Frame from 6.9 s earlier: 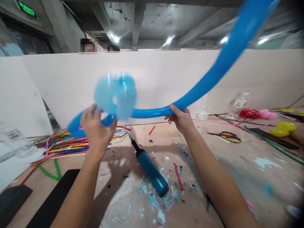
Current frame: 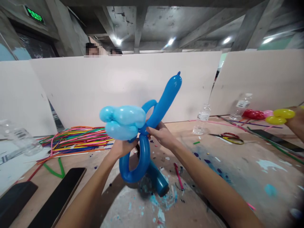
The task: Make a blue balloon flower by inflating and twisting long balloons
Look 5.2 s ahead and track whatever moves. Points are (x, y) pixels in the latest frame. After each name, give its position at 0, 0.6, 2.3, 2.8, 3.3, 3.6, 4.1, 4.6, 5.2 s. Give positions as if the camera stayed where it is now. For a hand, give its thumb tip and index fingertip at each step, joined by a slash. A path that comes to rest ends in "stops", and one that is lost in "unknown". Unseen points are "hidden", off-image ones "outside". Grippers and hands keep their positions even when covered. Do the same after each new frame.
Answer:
dark and light blue twisted balloons: (142, 130) (134, 133) (142, 134) (144, 134) (146, 110) (133, 124) (126, 124) (129, 128) (130, 120)
teal balloon hand pump: (155, 174) (155, 174) (155, 174) (155, 174) (155, 174) (145, 168) (123, 187) (113, 198) (88, 213)
right hand: (145, 128)/(146, 126) (138, 135)/(137, 133) (142, 127)/(146, 125) (139, 125)/(142, 128) (152, 104)/(154, 103) (137, 122)/(139, 120) (135, 129)/(137, 119) (142, 128)/(140, 119) (147, 119)/(148, 117)

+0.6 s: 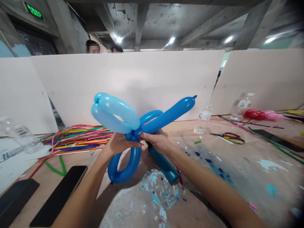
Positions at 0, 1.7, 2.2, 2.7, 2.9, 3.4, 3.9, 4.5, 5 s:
dark and light blue twisted balloons: (136, 132) (144, 133) (146, 133) (149, 109) (136, 122) (129, 123) (132, 126) (133, 119) (149, 114)
teal balloon hand pump: (162, 161) (162, 161) (162, 161) (162, 161) (148, 174) (122, 196) (113, 206) outside outside
right hand: (141, 134)/(140, 132) (145, 126)/(148, 124) (141, 124)/(144, 126) (156, 103)/(157, 101) (140, 120)/(142, 119) (138, 127)/(141, 117) (146, 127)/(144, 117) (150, 118)/(151, 116) (162, 130)/(161, 120)

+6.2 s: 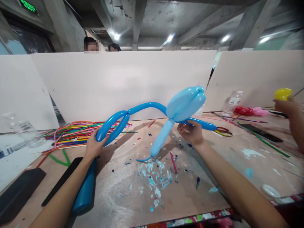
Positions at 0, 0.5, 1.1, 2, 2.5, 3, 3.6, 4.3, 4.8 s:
dark and light blue twisted balloons: (167, 116) (177, 124) (151, 126) (139, 116) (123, 118) (125, 121) (124, 118) (146, 117) (136, 121)
left hand: (109, 135)/(103, 128) (100, 136)/(96, 129) (151, 130)/(154, 134) (138, 113)/(137, 111) (122, 118)/(127, 112) (106, 112)/(112, 113) (118, 112)/(119, 113) (146, 129)/(142, 117) unknown

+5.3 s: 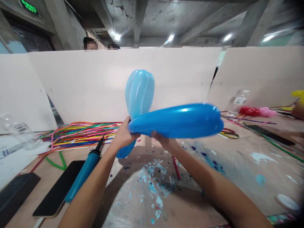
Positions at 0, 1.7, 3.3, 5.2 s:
dark and light blue twisted balloons: (137, 122) (143, 121) (144, 126) (150, 123)
left hand: (140, 134)/(137, 124) (149, 133)/(145, 120) (150, 135)/(147, 118) unknown
right hand: (153, 124)/(151, 118) (138, 135)/(143, 123) (144, 128)/(147, 127) (152, 116)/(153, 117)

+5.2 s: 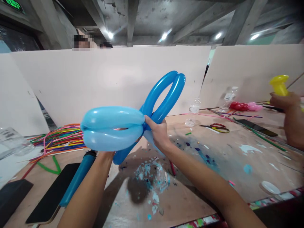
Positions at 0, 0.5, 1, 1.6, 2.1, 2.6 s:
right hand: (146, 115)/(147, 116) (140, 125)/(142, 120) (141, 122)/(140, 117) (141, 118)/(143, 115) (144, 116)/(145, 118) (147, 118)/(141, 117)

